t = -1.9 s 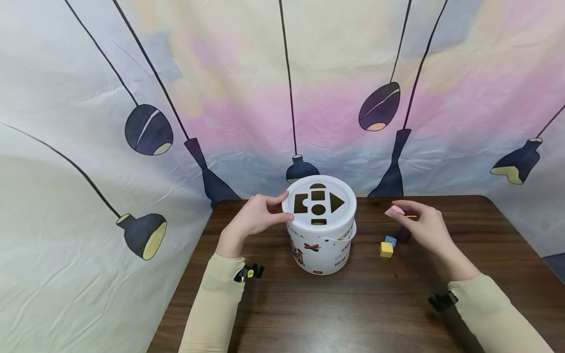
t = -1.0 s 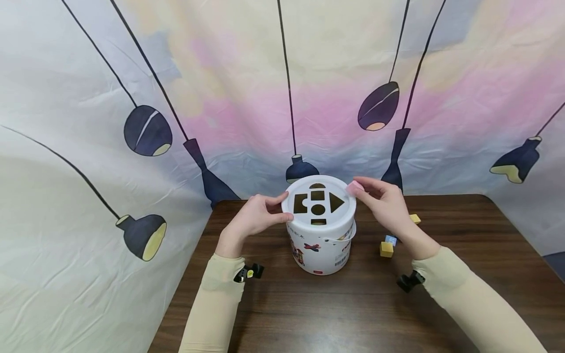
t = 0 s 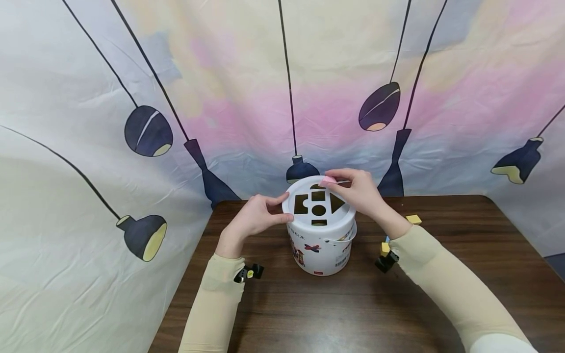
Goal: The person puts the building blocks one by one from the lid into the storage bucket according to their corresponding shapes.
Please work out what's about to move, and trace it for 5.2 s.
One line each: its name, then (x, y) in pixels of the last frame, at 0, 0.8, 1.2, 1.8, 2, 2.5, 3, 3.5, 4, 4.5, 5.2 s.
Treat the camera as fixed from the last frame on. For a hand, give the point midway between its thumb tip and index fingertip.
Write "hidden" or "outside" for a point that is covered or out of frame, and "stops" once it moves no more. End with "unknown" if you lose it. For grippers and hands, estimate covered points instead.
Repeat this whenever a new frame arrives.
right hand: (317, 179) (308, 180) (307, 182) (309, 183) (309, 183) (334, 174) (390, 188) (409, 202) (413, 210) (406, 216) (410, 217)

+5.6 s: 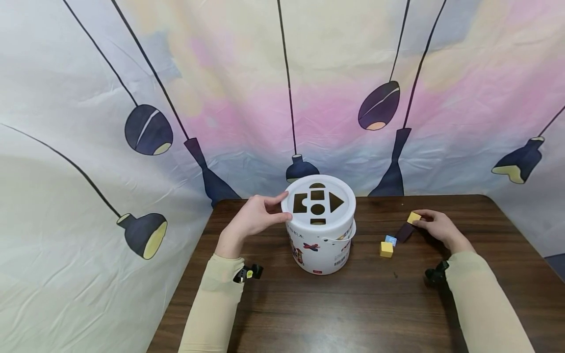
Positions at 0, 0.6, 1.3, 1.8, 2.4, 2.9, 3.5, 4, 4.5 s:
yellow half-round block: (413, 218) (414, 218) (418, 216) (417, 216) (415, 212) (405, 208) (396, 208) (379, 202) (355, 185)
right hand: (410, 217) (409, 218) (412, 214) (413, 214) (411, 209) (403, 205) (392, 204) (375, 197) (351, 180)

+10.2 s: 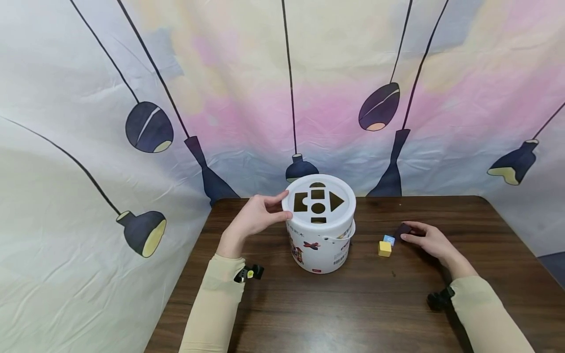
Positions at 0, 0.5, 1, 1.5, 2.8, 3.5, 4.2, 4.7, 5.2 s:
dark brown triangular block: (402, 231) (401, 232) (403, 232) (405, 229) (363, 192) (338, 195) (336, 196) stops
right hand: (397, 229) (397, 232) (397, 232) (400, 227) (359, 193) (332, 192) (322, 196) stops

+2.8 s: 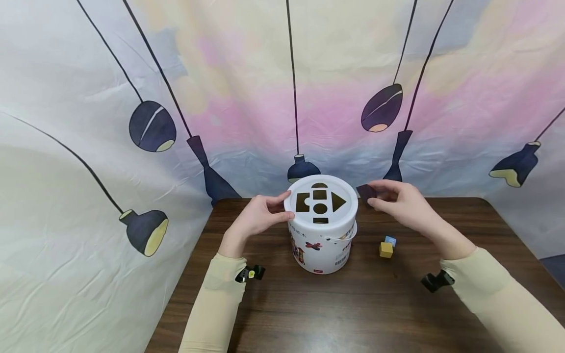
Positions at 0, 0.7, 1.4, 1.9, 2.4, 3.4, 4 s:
dark brown triangular block: (365, 193) (340, 195) (338, 196) (337, 197) (338, 199) hidden hidden
right hand: (361, 193) (334, 192) (324, 196) (322, 199) (323, 198) (327, 196) (351, 194)

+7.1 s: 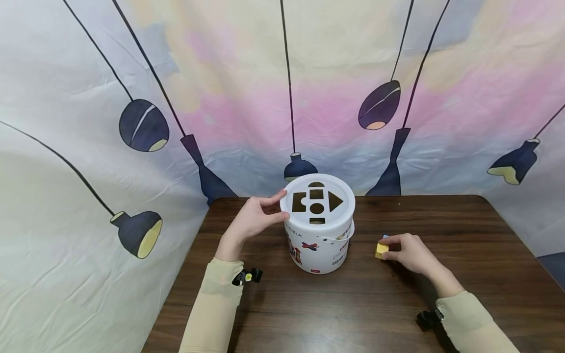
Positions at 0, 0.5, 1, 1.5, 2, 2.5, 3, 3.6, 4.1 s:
yellow cube block: (381, 251) (381, 251) (382, 250) (379, 242) (377, 212) (372, 191) (344, 187) (321, 191) (317, 192)
right hand: (375, 250) (375, 250) (375, 250) (373, 237) (373, 211) (368, 189) (338, 184) (313, 189) (310, 190)

